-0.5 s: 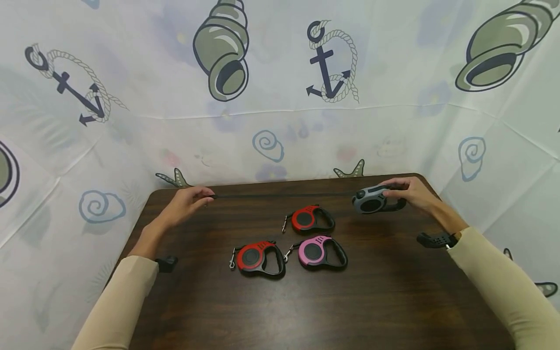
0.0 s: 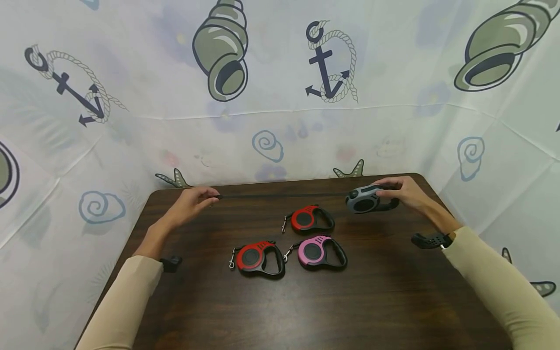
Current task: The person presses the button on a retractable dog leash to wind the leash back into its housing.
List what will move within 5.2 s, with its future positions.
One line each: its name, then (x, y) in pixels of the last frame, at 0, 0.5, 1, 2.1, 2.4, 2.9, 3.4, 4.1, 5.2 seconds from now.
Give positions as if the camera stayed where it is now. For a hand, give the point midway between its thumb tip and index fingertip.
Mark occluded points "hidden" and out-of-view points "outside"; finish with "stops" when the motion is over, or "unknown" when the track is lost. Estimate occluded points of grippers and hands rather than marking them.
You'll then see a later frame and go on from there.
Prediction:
grey retractable dog leash: (370, 199) (362, 200) (355, 200) (336, 202) (330, 202) (322, 203) (314, 204) (303, 206) (285, 207)
left hand: (211, 199) (218, 199) (222, 200) (234, 202) (237, 203) (242, 204) (246, 204) (252, 204) (253, 206)
right hand: (368, 189) (360, 190) (352, 190) (334, 192) (328, 192) (319, 193) (312, 193) (300, 195) (283, 197)

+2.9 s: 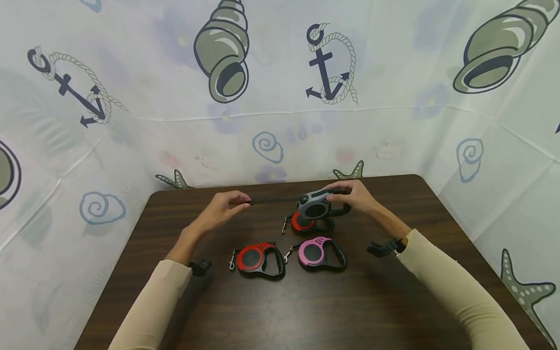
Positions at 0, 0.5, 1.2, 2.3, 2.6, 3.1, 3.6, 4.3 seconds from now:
grey retractable dog leash: (322, 204) (314, 205) (303, 207) (285, 208) (279, 209) (262, 209) (252, 214) (254, 217)
left hand: (242, 205) (247, 205) (252, 205) (254, 207) (248, 207) (233, 206) (224, 212) (227, 216)
right hand: (319, 194) (313, 194) (300, 196) (283, 198) (277, 197) (262, 195) (251, 201) (252, 206)

